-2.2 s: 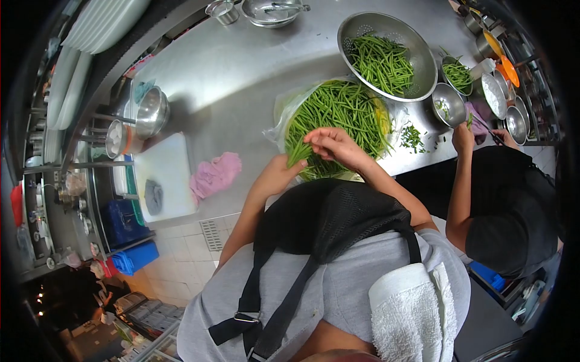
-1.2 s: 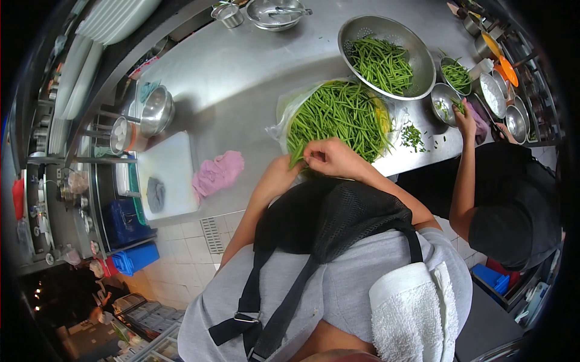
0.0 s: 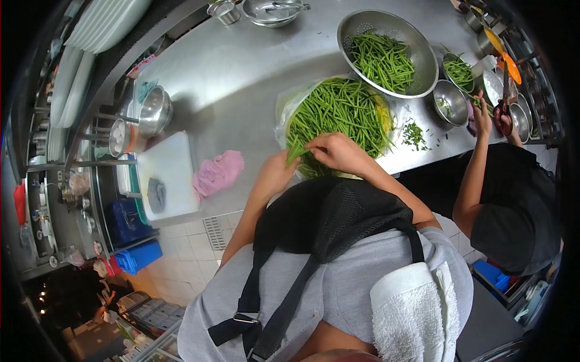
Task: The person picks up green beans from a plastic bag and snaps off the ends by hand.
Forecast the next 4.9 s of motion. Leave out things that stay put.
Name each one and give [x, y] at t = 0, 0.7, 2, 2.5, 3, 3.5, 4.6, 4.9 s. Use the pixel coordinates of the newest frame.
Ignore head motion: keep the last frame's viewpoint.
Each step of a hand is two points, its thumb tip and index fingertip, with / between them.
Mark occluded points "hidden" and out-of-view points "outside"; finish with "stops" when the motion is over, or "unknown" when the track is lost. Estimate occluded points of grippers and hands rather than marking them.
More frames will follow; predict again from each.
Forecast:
bunch of green beans: [295, 152] [298, 153] [300, 154] [300, 154] [298, 155] [301, 160] [362, 55] hidden
left hand: [298, 157]/[298, 151] [303, 157]/[298, 154] [299, 157]/[297, 151] [303, 158]/[297, 156] [296, 159]/[290, 155] [297, 166]/[293, 160] [378, 69]/[366, 57] [382, 68]/[371, 35]
right hand: [314, 147]/[310, 143] [311, 140]/[302, 139] [310, 153]/[313, 151] [341, 109]/[335, 114] [310, 151]/[308, 151] [319, 158]/[318, 155] [367, 153]/[360, 161] [393, 166]/[389, 173]

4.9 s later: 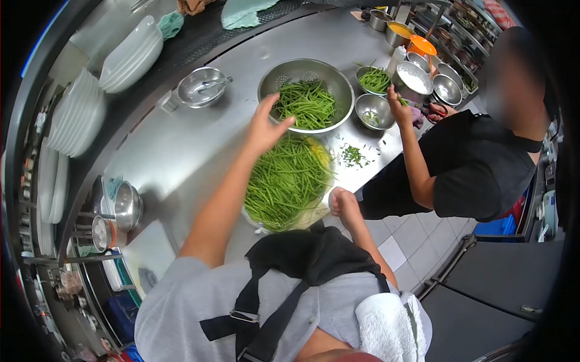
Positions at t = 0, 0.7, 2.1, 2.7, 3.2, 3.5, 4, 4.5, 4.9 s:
left hand: [293, 117]/[277, 92] [230, 216]/[228, 214] [235, 215]/[236, 212] [184, 320]/[189, 320] [167, 319]/[176, 317] outside/[151, 360] unknown
right hand: [335, 191]/[334, 198] [336, 143]/[333, 136] [249, 216]/[248, 214] [297, 208]/[295, 218] [279, 218]/[280, 237] [213, 235]/[231, 248] [215, 93]/[212, 97] unknown

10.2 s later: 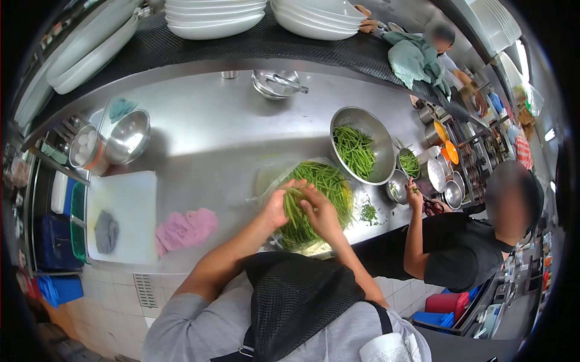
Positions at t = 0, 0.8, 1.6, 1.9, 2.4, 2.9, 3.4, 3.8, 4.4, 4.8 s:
bunch of green beans: [295, 206] [294, 214] [294, 202] [292, 198] [291, 197] [242, 193] [218, 196] [231, 192] [284, 218] [273, 221]
left hand: [290, 178]/[304, 179] [297, 186]/[306, 189] [304, 194]/[303, 177] [308, 192]/[310, 185] [306, 198]/[308, 194] [251, 183]/[254, 184] [224, 195]/[232, 176] [236, 189]/[246, 177] [291, 212]/[293, 213] [283, 208]/[287, 211]
right hand: [305, 200]/[305, 189] [299, 202]/[298, 194] [303, 210]/[296, 213] [304, 208]/[298, 215] [317, 194]/[301, 190] [298, 172]/[292, 175] [263, 151]/[262, 144] [280, 147]/[281, 146] [297, 203]/[300, 205] [335, 187]/[336, 187]

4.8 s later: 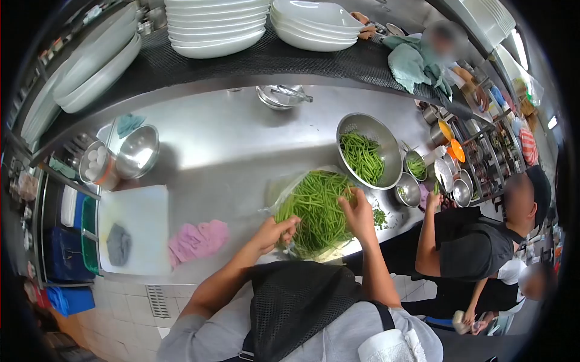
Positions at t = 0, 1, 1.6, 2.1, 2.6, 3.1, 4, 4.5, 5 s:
bunch of green beans: [285, 230] [300, 237] [297, 216] [280, 211] [288, 220] [294, 224] [295, 234] [300, 229] [308, 229]
left hand: [294, 217]/[298, 219] [313, 235]/[319, 234] [317, 212]/[315, 211] [298, 200]/[299, 203] [308, 215]/[302, 213] [307, 227]/[305, 227] [304, 239]/[300, 241] [306, 236]/[301, 236] [321, 231]/[314, 226]
right hand: [344, 195]/[345, 194] [312, 200]/[297, 207] [322, 197]/[295, 195] [311, 201]/[288, 202] [307, 205]/[287, 204] [315, 213]/[301, 212] [313, 237]/[309, 238] [316, 224]/[311, 225] [320, 222]/[319, 227]

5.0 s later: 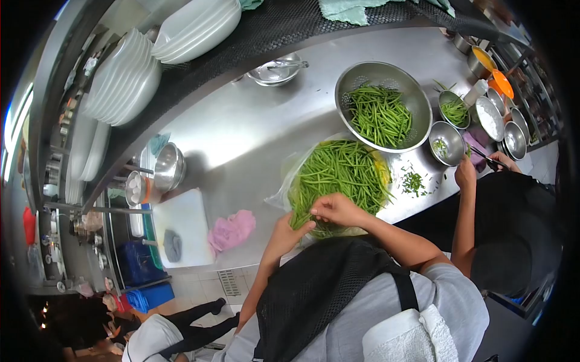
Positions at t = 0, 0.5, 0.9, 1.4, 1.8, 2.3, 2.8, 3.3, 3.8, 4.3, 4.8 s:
bunch of green beans: [300, 218] [309, 219] [297, 215] [304, 218] [299, 227] [301, 228] [310, 223] [307, 229] [300, 225] [303, 220] [302, 216]
left hand: [313, 220]/[310, 212] [321, 222]/[319, 213] [308, 218]/[306, 213] [316, 223]/[314, 225] [308, 233]/[305, 234] [314, 233]/[311, 231] [318, 228]/[318, 218] [315, 234]/[313, 227] [313, 228]/[310, 225] [315, 228]/[312, 230] [313, 214]/[314, 221]
right hand: [312, 209]/[315, 214] [330, 218]/[325, 215] [327, 207]/[321, 212] [333, 214]/[331, 215] [313, 218]/[302, 215] [318, 225]/[318, 224] [324, 218]/[322, 216] [321, 224]/[325, 225] [323, 201]/[312, 201] [311, 218]/[306, 216] [313, 208]/[311, 206]

